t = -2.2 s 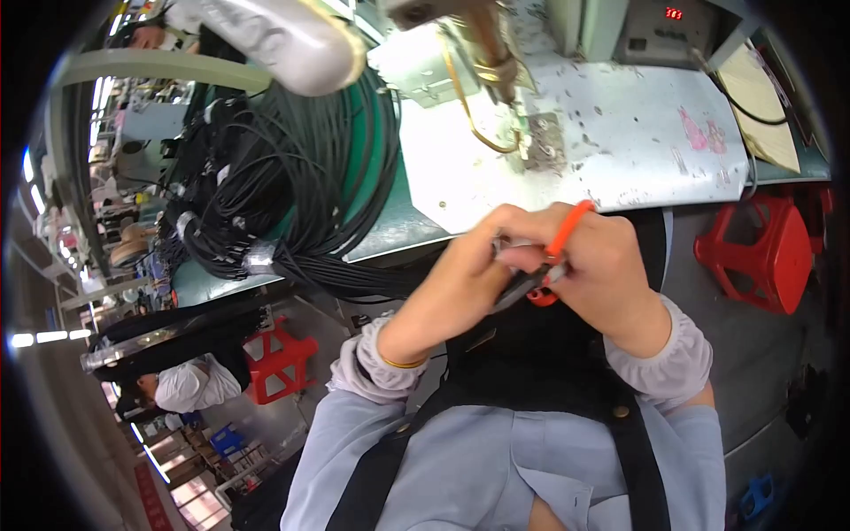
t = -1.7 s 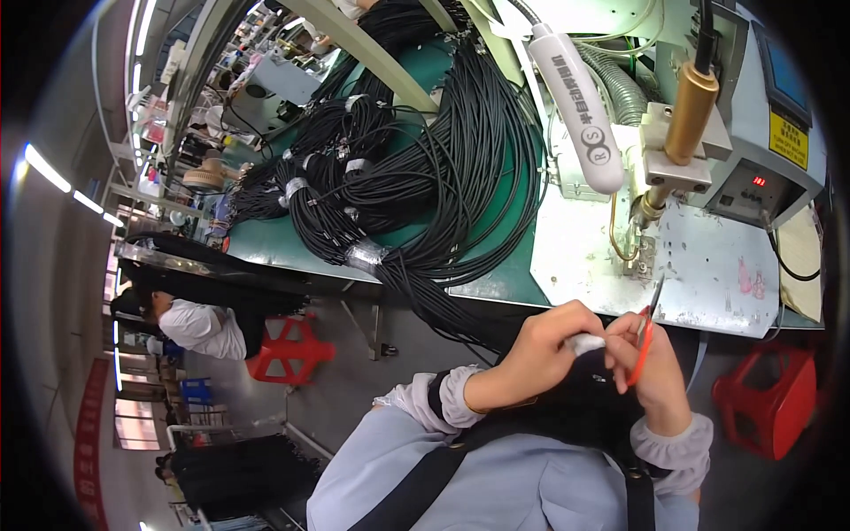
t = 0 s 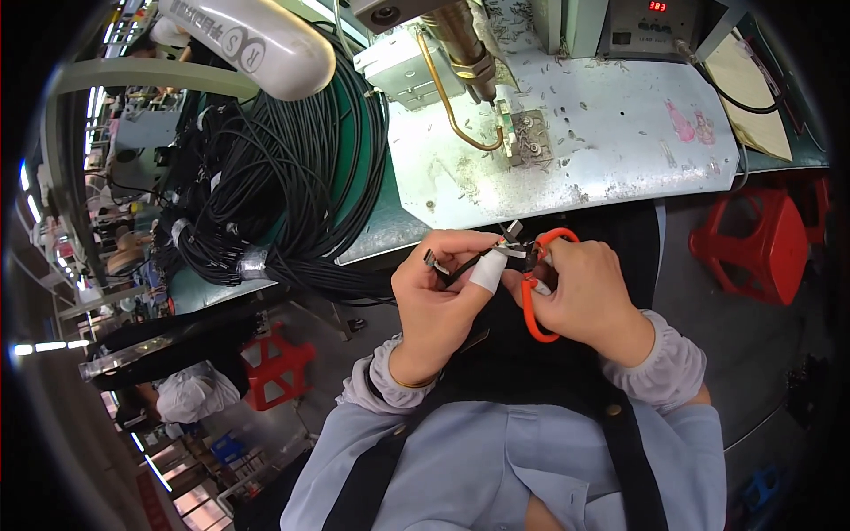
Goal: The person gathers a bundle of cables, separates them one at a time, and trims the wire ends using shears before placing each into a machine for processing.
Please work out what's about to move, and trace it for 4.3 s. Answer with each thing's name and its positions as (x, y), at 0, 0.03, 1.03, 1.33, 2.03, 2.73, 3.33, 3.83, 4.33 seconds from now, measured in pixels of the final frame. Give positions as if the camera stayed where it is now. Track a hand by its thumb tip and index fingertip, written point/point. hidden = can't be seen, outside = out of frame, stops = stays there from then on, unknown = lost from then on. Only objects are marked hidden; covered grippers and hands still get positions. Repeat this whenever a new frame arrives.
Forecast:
orange-handled shears: (534, 265) (534, 265) (542, 116) (540, 116) (553, 236) (542, 290) (565, 262) (557, 263) (556, 265)
black cable with metal connector: (478, 259) (479, 258) (454, 217) (455, 219) hidden hidden hidden hidden hidden
black cable with metal connector: (440, 271) (440, 270) (450, 211) (450, 212) hidden hidden (467, 262) (467, 256) (500, 231)
left hand: (496, 259)/(483, 236) (496, 258)/(483, 235) (475, 135)/(465, 145) (475, 138)/(467, 147) (512, 241)/(515, 221) (488, 251)/(478, 234) (493, 254)/(489, 234) (494, 256)/(487, 230) (486, 246)/(484, 224)
right hand: (515, 283)/(552, 279) (516, 279)/(552, 278) (517, 132)/(526, 130) (518, 133)/(525, 131) (525, 215)/(539, 213) (529, 247)/(512, 233) (531, 247)/(528, 240) (526, 268)/(546, 255) (524, 270)/(543, 257)

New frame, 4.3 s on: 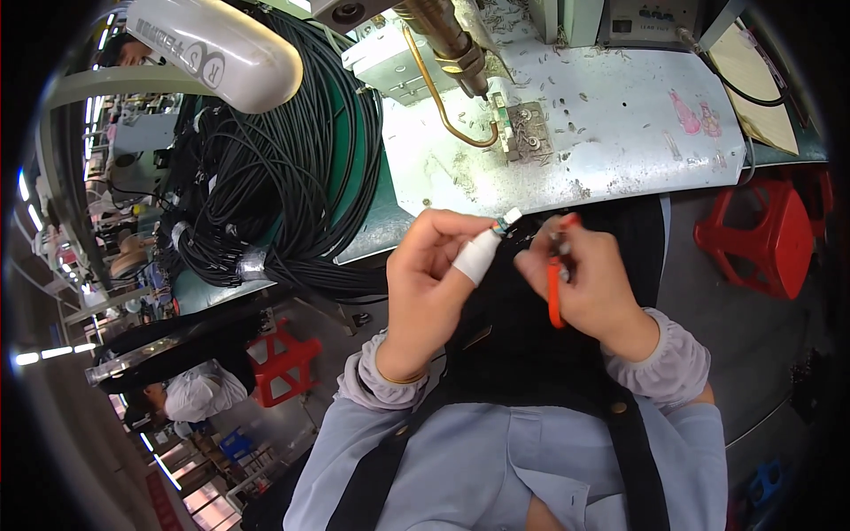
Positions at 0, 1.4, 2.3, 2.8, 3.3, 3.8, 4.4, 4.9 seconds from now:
orange-handled shears: (556, 263) (560, 290) (582, 262) (544, 266) (539, 270) (570, 132) (538, 102) (542, 103)
black cable with metal connector: (497, 230) (491, 243) (475, 250) (473, 257) (471, 259) (458, 220) (442, 208) (444, 211)
left hand: (482, 245)/(480, 223) (495, 251)/(492, 234) (495, 253)/(491, 225) (496, 260)/(488, 233) (495, 262)/(486, 234) (475, 136)/(477, 127) (472, 134)/(470, 139) (477, 129)/(477, 130)
right hand: (524, 268)/(543, 255) (529, 249)/(516, 231) (528, 243)/(530, 234) (514, 284)/(551, 272) (512, 282)/(548, 281) (531, 139)/(535, 148) (508, 119)/(512, 119) (514, 118)/(516, 119)

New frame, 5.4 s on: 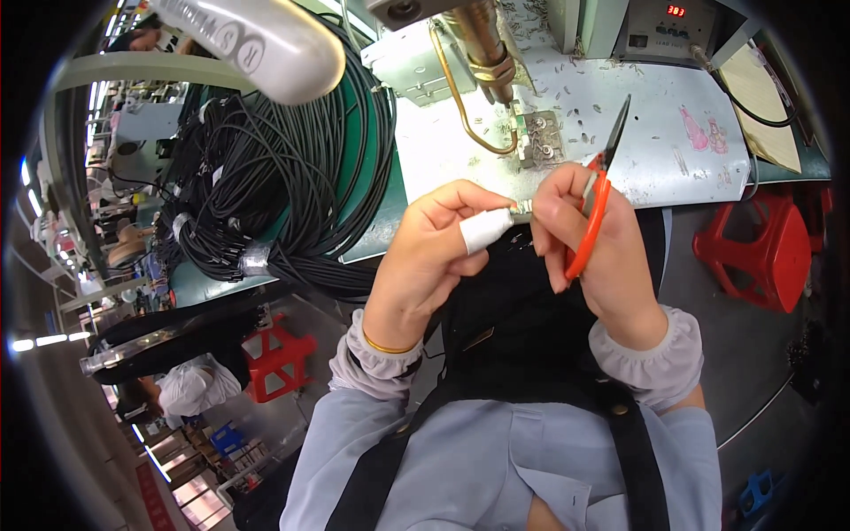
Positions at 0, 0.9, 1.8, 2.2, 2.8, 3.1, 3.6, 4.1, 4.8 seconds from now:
orange-handled shears: (598, 186) (571, 129) (553, 117) (555, 115) (570, 132) (580, 206) (649, 257) (600, 251) (582, 255)
black cable with metal connector: (511, 212) (464, 219) (459, 211) (459, 214) (461, 223) (508, 208) hidden hidden hidden
bundle of black cables: (345, 199) (345, 199) (345, 199) (345, 199) (345, 199) (345, 199) (345, 199) (345, 199) (333, 156)
left hand: (495, 219)/(501, 206) (489, 141)/(493, 133) (492, 137)/(487, 141) (488, 135)/(484, 135) (490, 158)/(493, 147) (499, 225)/(503, 205) (382, 218)/(332, 203) (392, 210)/(345, 182) (398, 176)/(364, 158)
right hand: (544, 193)/(546, 215) (547, 127)/(548, 137) (522, 128)/(534, 131) (527, 128)/(535, 128) (530, 135)/(539, 141) (537, 199)/(547, 206) (622, 222)/(618, 216) (572, 225)/(568, 229) (554, 233)/(551, 239)

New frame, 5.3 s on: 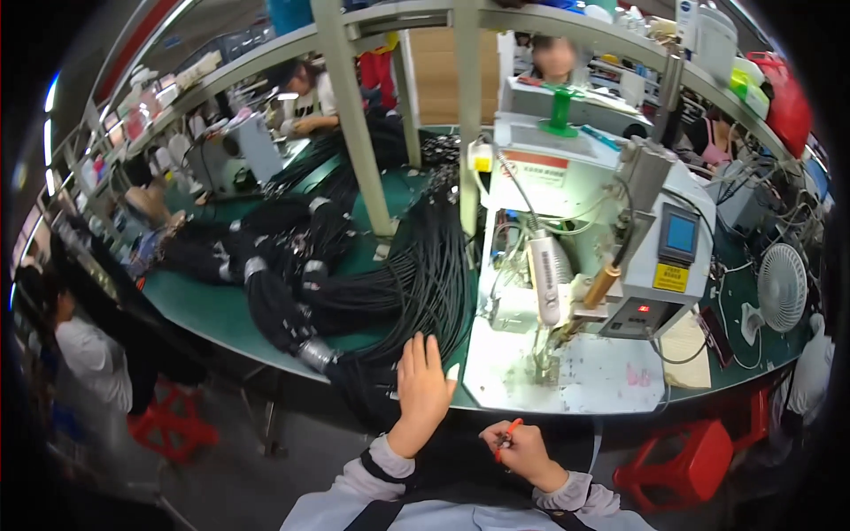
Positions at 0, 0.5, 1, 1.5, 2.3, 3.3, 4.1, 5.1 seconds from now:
orange-handled shears: (506, 439) (510, 432) (513, 434) (511, 437) (454, 339) (412, 357) (377, 270) (434, 429)
bundle of black cables: (428, 325) (428, 325) (423, 354) (397, 310) (389, 311) (293, 386) (283, 385) (393, 374)
left hand: (449, 375)/(434, 337) (442, 368)/(438, 346) (430, 406)/(430, 360) (396, 337)/(401, 332) (380, 287)/(394, 307) (173, 309)/(185, 290) (183, 337)/(192, 324) (421, 384)/(422, 349)
right hand: (496, 437)/(491, 437) (495, 434)/(493, 432) (502, 435)/(496, 430) (500, 439)/(493, 435) (442, 320)/(444, 304) (396, 351)/(392, 340) (375, 275)/(381, 275) (410, 438)/(406, 426)

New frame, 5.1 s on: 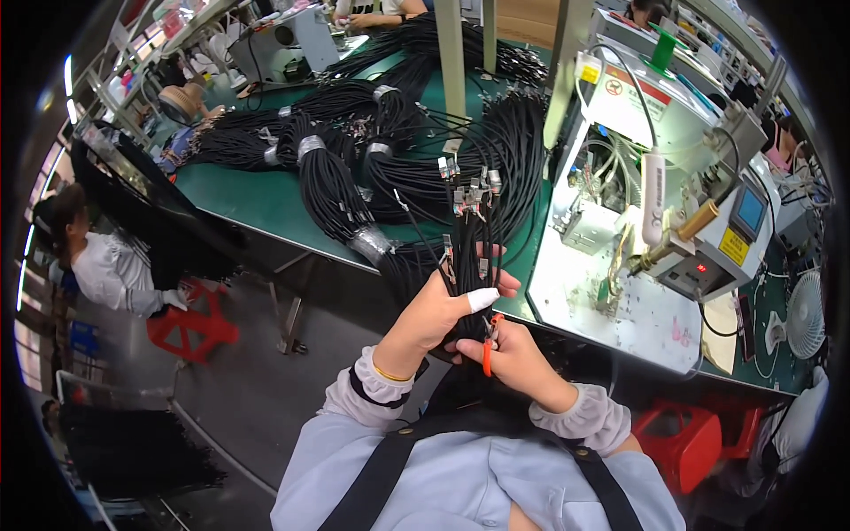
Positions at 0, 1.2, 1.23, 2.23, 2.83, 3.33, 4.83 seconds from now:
orange-handled shears: (490, 342) (571, 369) (571, 372) (511, 376) (525, 356) (525, 362) (606, 373)
bundle of black cables: (470, 272) (434, 362) (434, 362) (341, 325) (487, 313) (474, 312) (566, 363)
left hand: (497, 288)/(499, 251) (353, 265)/(371, 250) (343, 263)/(356, 248) (165, 254)/(173, 236) (518, 325)/(524, 313) (516, 310)/(521, 289) (573, 377)/(586, 356)
right hand: (465, 349)/(461, 335) (541, 355)/(529, 361) (539, 359)/(529, 365) (479, 370)/(476, 379) (506, 338)/(499, 333) (501, 362)/(498, 350) (576, 378)/(590, 348)

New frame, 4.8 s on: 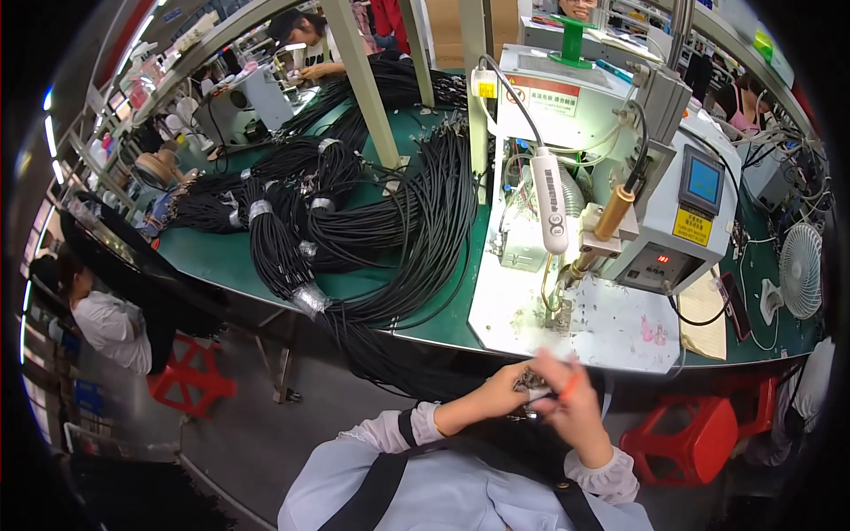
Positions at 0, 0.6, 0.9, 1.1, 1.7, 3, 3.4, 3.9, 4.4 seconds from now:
orange-handled shears: (563, 392) (581, 378) (569, 372) (568, 378) (548, 398) (534, 391) (543, 392) (572, 304) (569, 307)
bundle of black cables: (529, 385) (525, 368) (513, 368) (511, 375) (490, 352) (485, 359) (492, 336) (510, 343) (512, 345)
left hand: (538, 398)/(549, 375) (532, 380)/(541, 364) (523, 379)/(529, 367) (522, 377)/(531, 365) (514, 367)/(514, 358) (519, 369)/(519, 356) (519, 350)/(519, 340) (541, 302)/(539, 300) (539, 302)/(533, 303)
right hand: (531, 400)/(541, 368) (558, 366)/(555, 367) (551, 364)/(545, 374) (548, 364)/(543, 385) (543, 376)/(540, 359) (511, 396)/(534, 398) (527, 382)/(537, 396) (562, 303)/(560, 309) (558, 312)/(557, 307)

